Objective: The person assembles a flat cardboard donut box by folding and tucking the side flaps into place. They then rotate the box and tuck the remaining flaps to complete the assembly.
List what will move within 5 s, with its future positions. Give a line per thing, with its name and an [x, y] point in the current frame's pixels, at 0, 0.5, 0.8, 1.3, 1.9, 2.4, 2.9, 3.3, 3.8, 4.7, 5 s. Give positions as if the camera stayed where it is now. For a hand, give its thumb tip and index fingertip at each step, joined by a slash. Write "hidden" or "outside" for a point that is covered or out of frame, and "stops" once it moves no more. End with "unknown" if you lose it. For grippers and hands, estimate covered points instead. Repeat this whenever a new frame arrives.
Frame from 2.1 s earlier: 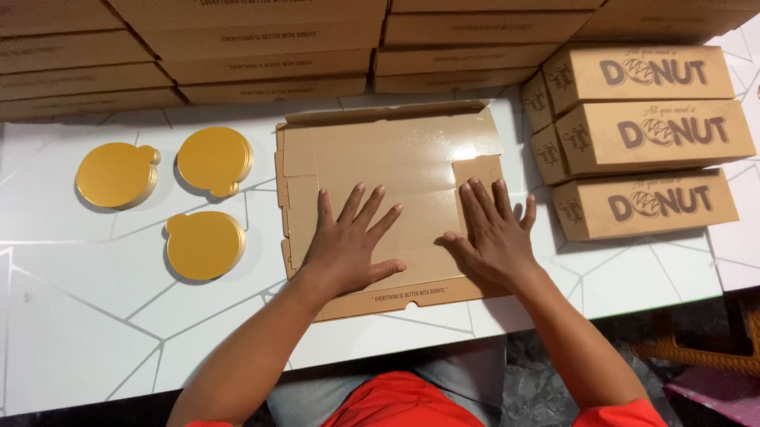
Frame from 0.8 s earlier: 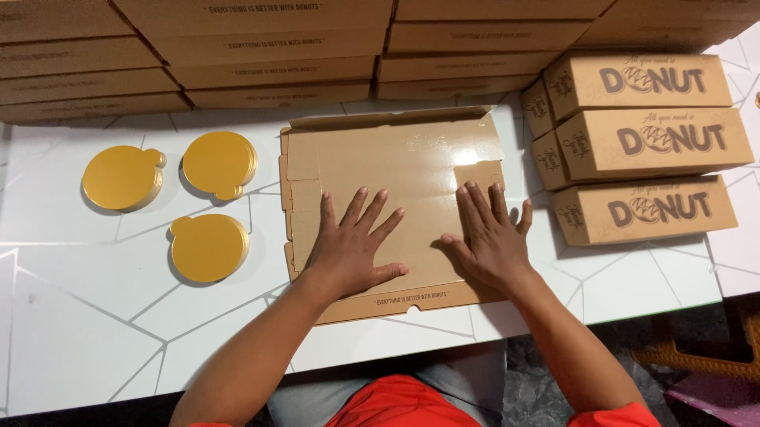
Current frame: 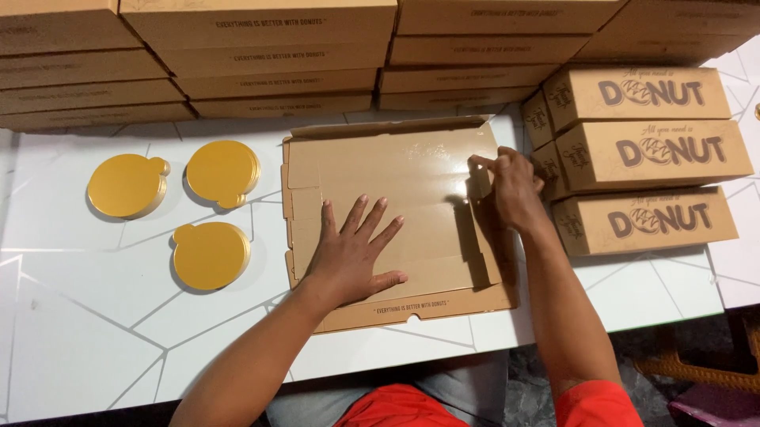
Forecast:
left hand: [408, 277]/[399, 222] [409, 276]/[399, 221] [410, 277]/[400, 221] [409, 277]/[401, 222] [409, 278]/[400, 222] [409, 278]/[400, 223] [410, 278]/[401, 222] [410, 277]/[402, 222] [409, 286]/[402, 230] [318, 160]/[302, 148] [316, 155]/[297, 148]
right hand: [508, 154]/[472, 158] [479, 151]/[476, 123] [479, 148]/[479, 111] [442, 157]/[457, 131] [451, 168]/[461, 143] [449, 160]/[461, 133] [447, 161]/[460, 135] [458, 186]/[465, 162] [463, 178]/[464, 153] [456, 175]/[464, 150] [455, 174]/[463, 151]

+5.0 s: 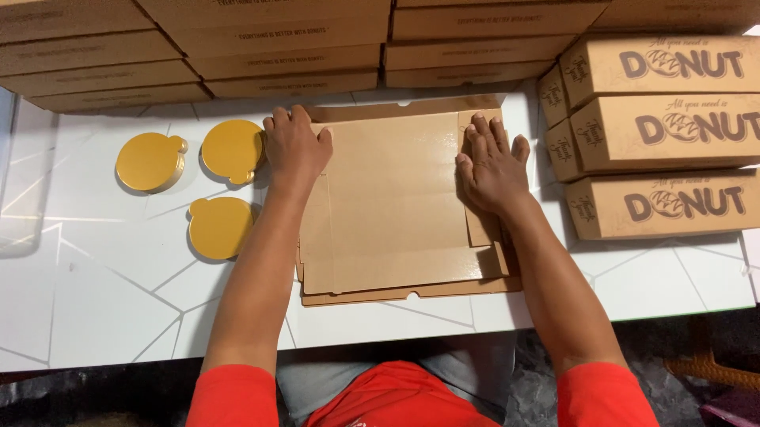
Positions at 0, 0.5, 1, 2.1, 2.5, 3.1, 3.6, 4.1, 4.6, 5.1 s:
left hand: [322, 135]/[305, 128] [332, 142]/[314, 90] [324, 160]/[336, 134] [352, 187]/[341, 164] [348, 151]/[337, 129] [327, 197]/[309, 174] [330, 204]/[290, 188] [346, 209]/[336, 183] [342, 203]/[320, 179] [366, 164]/[339, 136]

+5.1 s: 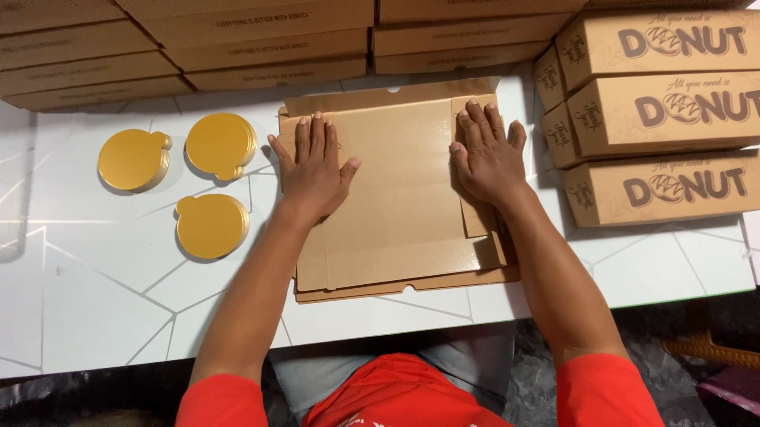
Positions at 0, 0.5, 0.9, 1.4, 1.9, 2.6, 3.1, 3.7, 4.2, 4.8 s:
left hand: [357, 155]/[329, 126] [377, 189]/[333, 153] [387, 194]/[336, 148] [385, 176]/[335, 132] [381, 174]/[334, 132] [330, 231]/[294, 200] [321, 227]/[283, 209] [322, 224]/[288, 206] [318, 225]/[289, 188] [377, 234]/[335, 195]

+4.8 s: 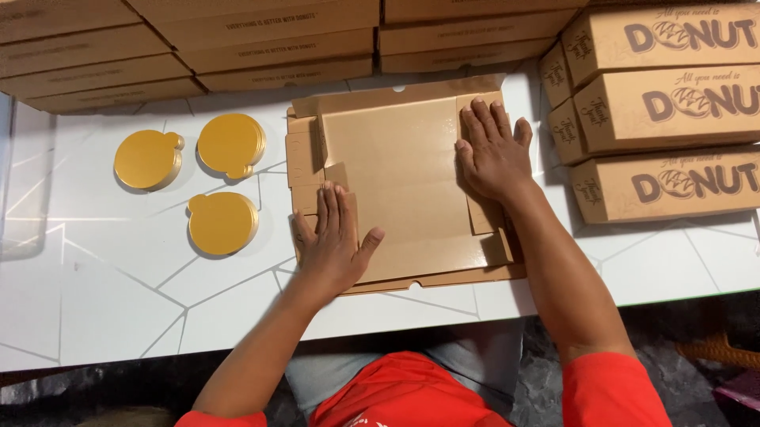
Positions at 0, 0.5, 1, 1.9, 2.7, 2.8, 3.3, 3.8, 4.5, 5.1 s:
left hand: [382, 229]/[342, 191] [346, 233]/[349, 203] [343, 241]/[347, 212] [348, 228]/[357, 205] [334, 277]/[303, 258] [340, 279]/[306, 257] [341, 277]/[307, 248] [389, 281]/[351, 232] [402, 313]/[346, 250] [397, 309]/[347, 246]

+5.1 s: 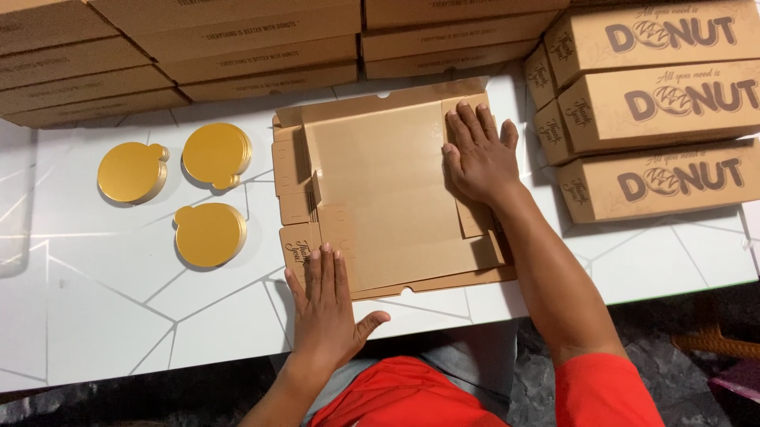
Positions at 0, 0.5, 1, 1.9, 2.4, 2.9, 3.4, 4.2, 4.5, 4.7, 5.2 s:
left hand: [389, 315]/[337, 254] [388, 288]/[336, 233] [382, 272]/[333, 228] [373, 255]/[323, 221] [352, 218]/[301, 186] [321, 142]/[320, 141] [299, 123]/[291, 109] [305, 116]/[306, 104] [307, 109]/[307, 103] [294, 103]/[298, 102] [302, 114]/[298, 107]

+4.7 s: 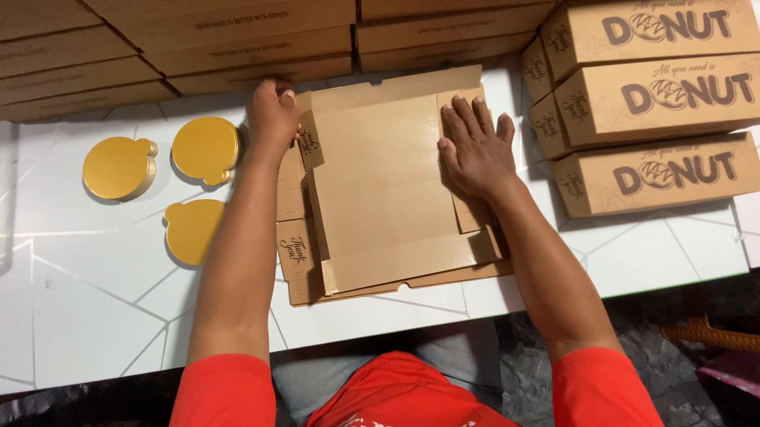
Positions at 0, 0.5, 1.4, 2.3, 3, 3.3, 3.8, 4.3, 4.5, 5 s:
left hand: [286, 95]/[291, 94] [295, 106]/[290, 99] [311, 103]/[292, 97] [331, 201]/[315, 159] [306, 199]/[298, 169] [295, 199]/[294, 172] [329, 253]/[306, 214] [315, 317]/[305, 259] [312, 308]/[307, 261] [275, 284]/[298, 261]
right hand: [442, 139]/[448, 110] [443, 139]/[448, 110] [443, 138]/[448, 110] [440, 140]/[463, 100] [447, 154]/[442, 124] [470, 138]/[480, 113] [457, 169]/[464, 130] [500, 202]/[491, 160] [493, 203]/[486, 166] [482, 215]/[474, 212]

